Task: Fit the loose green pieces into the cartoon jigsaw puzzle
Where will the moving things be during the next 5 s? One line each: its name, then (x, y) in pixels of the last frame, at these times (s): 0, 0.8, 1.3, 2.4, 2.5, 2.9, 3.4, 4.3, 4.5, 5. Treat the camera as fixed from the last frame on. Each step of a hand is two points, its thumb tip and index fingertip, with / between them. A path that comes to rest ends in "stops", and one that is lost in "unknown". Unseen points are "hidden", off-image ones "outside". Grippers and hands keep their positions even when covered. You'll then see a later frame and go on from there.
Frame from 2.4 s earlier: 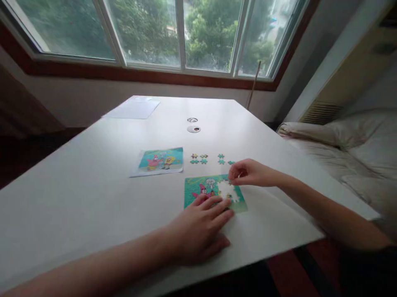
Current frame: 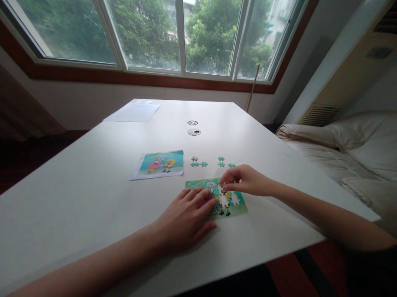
red and yellow puzzle piece: (194, 158) (194, 158) (194, 158) (201, 157) (209, 168) (224, 200) (224, 202) (220, 202) stops
green puzzle piece: (221, 158) (221, 158) (221, 158) (221, 158) (221, 158) (221, 158) (221, 158) (221, 158) (223, 157) (233, 194)
left hand: (213, 224)/(221, 202) (214, 224)/(221, 202) (214, 225)/(220, 202) (214, 234)/(223, 214) (214, 234)/(223, 214) (215, 235)/(222, 213) (215, 235)/(223, 214) (214, 232)/(217, 211) (214, 232)/(218, 212) (227, 241)/(232, 216)
right hand: (223, 190)/(223, 187) (224, 199)/(221, 194) (224, 199)/(223, 195) (203, 159)/(205, 158) (210, 170)/(213, 168) (226, 203)/(227, 201) (226, 204)/(227, 199) (223, 159)/(221, 156) (224, 159)/(224, 157) (234, 196)/(234, 194)

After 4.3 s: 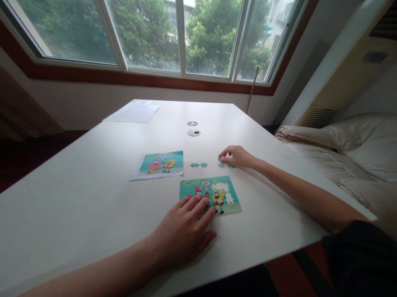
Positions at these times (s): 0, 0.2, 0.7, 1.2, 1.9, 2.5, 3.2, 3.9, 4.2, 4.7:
green puzzle piece: (220, 159) (221, 158) (232, 195) (226, 200) stops
green puzzle piece: (231, 166) (231, 166) (231, 166) (231, 166) (230, 166) (226, 168) (217, 181) (216, 183) (224, 185) (224, 189)
left hand: (212, 233)/(216, 212) (212, 232)/(216, 213) (225, 242)/(230, 217) (232, 245)/(233, 220) (232, 245)/(235, 220) (229, 235)/(228, 208) (230, 235)/(229, 210) (231, 236)/(228, 210) (231, 236)/(229, 209) (235, 244)/(237, 218)
right hand: (222, 160)/(219, 157) (223, 160)/(223, 157) (232, 197)/(233, 195) (227, 199)/(228, 198) (232, 166)/(233, 165) (228, 170)/(229, 169) (219, 183)/(217, 182) (218, 184)/(217, 183) (226, 186)/(225, 185) (224, 192)/(222, 189)

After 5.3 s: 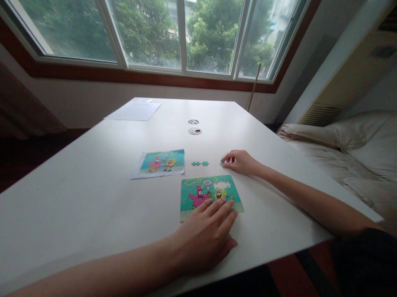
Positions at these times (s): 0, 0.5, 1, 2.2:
green puzzle piece: (223, 163) (217, 180) (217, 183) (216, 185)
green puzzle piece: (205, 163) (205, 163) (205, 163) (223, 180)
left hand: (237, 244)/(239, 216) (227, 228)/(225, 203) (228, 229)/(226, 203) unknown
right hand: (224, 166)/(222, 162) (217, 182)/(217, 181) (216, 185)/(216, 182) (226, 179)/(223, 180)

